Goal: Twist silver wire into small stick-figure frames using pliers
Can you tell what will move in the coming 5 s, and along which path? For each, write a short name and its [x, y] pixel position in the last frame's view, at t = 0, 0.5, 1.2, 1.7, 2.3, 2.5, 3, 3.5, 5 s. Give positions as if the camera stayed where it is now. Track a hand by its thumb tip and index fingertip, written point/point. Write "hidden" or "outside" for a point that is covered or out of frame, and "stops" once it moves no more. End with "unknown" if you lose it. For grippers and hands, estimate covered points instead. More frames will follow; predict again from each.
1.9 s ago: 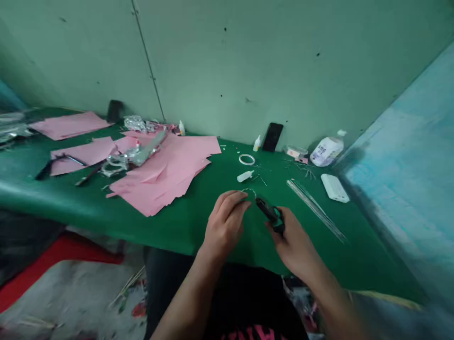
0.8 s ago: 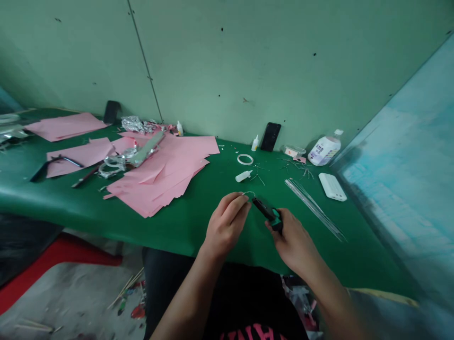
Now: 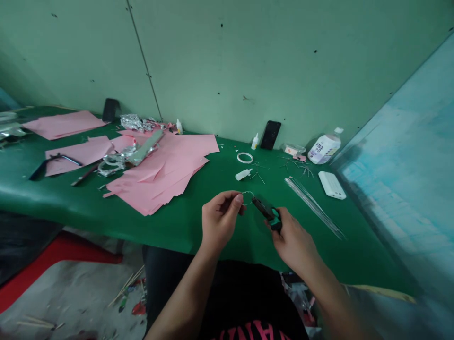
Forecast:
green and black pliers: [272, 216] [265, 222] [257, 201] [257, 202] [256, 202] [256, 202] [261, 198] [253, 223] [251, 226]
small silver wire ring: [248, 197] [247, 206] [223, 195] [233, 202] [240, 200] [231, 194] [221, 188] [221, 195] [223, 195]
left hand: [243, 197]/[243, 197] [252, 198]/[250, 204] [232, 192]/[227, 190] [238, 197]/[236, 196] [237, 198]/[240, 208] [224, 193]/[227, 202] [217, 185]/[222, 202] [217, 193]/[219, 210] [223, 194]/[221, 212]
right hand: [274, 228]/[272, 217] [263, 226]/[264, 225] [257, 207]/[260, 202] [241, 197]/[235, 201] [241, 194]/[239, 197] [243, 205]/[245, 186] [258, 205]/[259, 205] [260, 246]/[245, 229] [261, 244]/[247, 222]

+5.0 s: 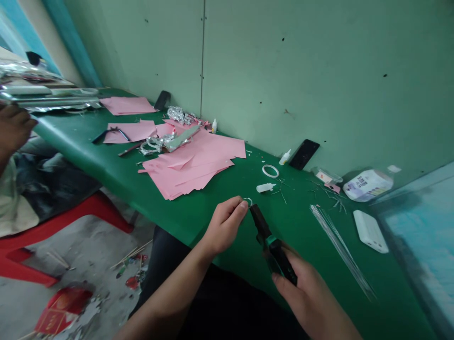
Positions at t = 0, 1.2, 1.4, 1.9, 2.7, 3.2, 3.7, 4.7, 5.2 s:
green and black pliers: [271, 245] [274, 245] [274, 243] [260, 254] [264, 251] [268, 250] [269, 201] [269, 198] [278, 195]
small silver wire ring: [247, 202] [252, 201] [239, 197] [238, 212] [241, 210] [247, 183] [251, 167] [255, 175] [249, 171]
left hand: [247, 200]/[240, 219] [249, 211]/[248, 217] [242, 201]/[238, 214] [239, 208]/[233, 223] [243, 209]/[243, 223] [242, 214]/[243, 223] [253, 166]/[247, 175] [256, 176]/[251, 182] [251, 172]/[249, 178]
right hand: [274, 268]/[263, 238] [275, 262]/[265, 249] [275, 265]/[263, 242] [267, 285]/[252, 256] [272, 283]/[257, 260] [273, 269]/[259, 254] [268, 212]/[269, 211] [269, 207]/[268, 205] [279, 203]/[278, 200]

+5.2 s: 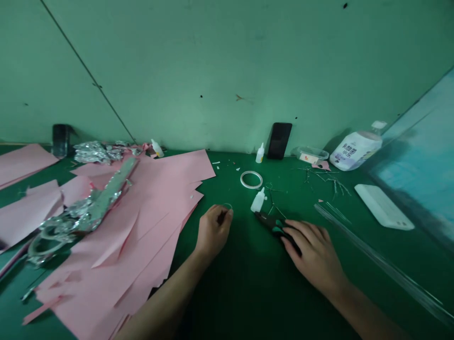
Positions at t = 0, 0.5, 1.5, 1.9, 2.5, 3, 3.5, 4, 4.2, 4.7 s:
green and black pliers: [279, 229] [285, 236] stops
small silver wire ring: [226, 210] [240, 220] [237, 219] [241, 217] [241, 217] [242, 219] [239, 222] stops
left hand: [231, 211]/[231, 220] [240, 222]/[245, 225] [236, 216]/[231, 212] [240, 220]/[243, 211] [241, 220]/[244, 212] [241, 219]/[242, 223] [239, 223]/[236, 214] [239, 224]/[234, 213] stops
right hand: [286, 240]/[282, 233] [244, 225]/[236, 209] [239, 223]/[236, 211] [242, 222]/[240, 210] [243, 223]/[240, 212] [245, 221]/[244, 219] [244, 222]/[241, 222] [245, 221]/[242, 223] [246, 221]/[242, 223] [244, 224]/[243, 228]

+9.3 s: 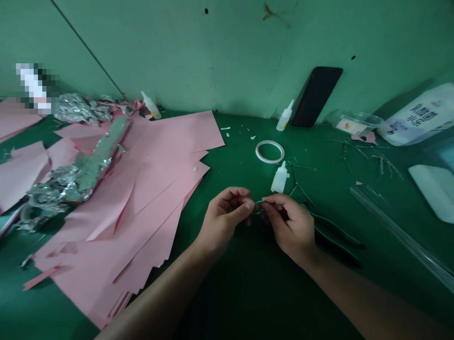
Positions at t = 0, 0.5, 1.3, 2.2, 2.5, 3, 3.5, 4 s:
small silver wire ring: [258, 206] [262, 211] [258, 215] [257, 203] [255, 204] [256, 206] [253, 203] [296, 261]
left hand: [254, 202]/[250, 195] [258, 212]/[251, 195] [258, 222]/[250, 197] [251, 203]/[243, 189] [251, 207]/[246, 193] [253, 211]/[249, 193] [255, 219]/[254, 200] outside
right hand: [264, 205]/[262, 202] [267, 206]/[262, 205] [263, 212]/[258, 215] [257, 215]/[260, 194] [256, 214]/[255, 193] [252, 215]/[253, 199] [260, 207]/[253, 200] [323, 268]/[312, 234]

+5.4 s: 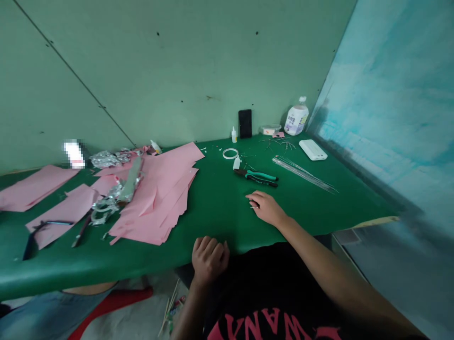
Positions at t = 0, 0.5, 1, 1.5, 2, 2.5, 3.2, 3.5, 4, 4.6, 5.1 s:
small silver wire ring: [252, 202] [264, 201] [262, 196] [256, 205] [253, 202] [254, 203] hidden hidden hidden [239, 176] [237, 168]
left hand: [224, 242]/[221, 258] [225, 244]/[221, 257] [225, 243]/[221, 257] [226, 243]/[221, 258] [227, 243]/[221, 257] [226, 243]/[222, 257] [226, 244]/[222, 258] [226, 244]/[222, 257] [226, 244]/[222, 257] [239, 192]/[236, 181] [236, 171]/[236, 170]
right hand: [252, 202]/[244, 199] [260, 197]/[262, 199] [262, 196]/[257, 194] [258, 209]/[252, 200] [261, 207]/[255, 210] [256, 206]/[256, 211] [255, 205]/[246, 201] [256, 205]/[245, 205] [257, 205]/[245, 206] [245, 176]/[241, 173] [241, 167]/[239, 168]

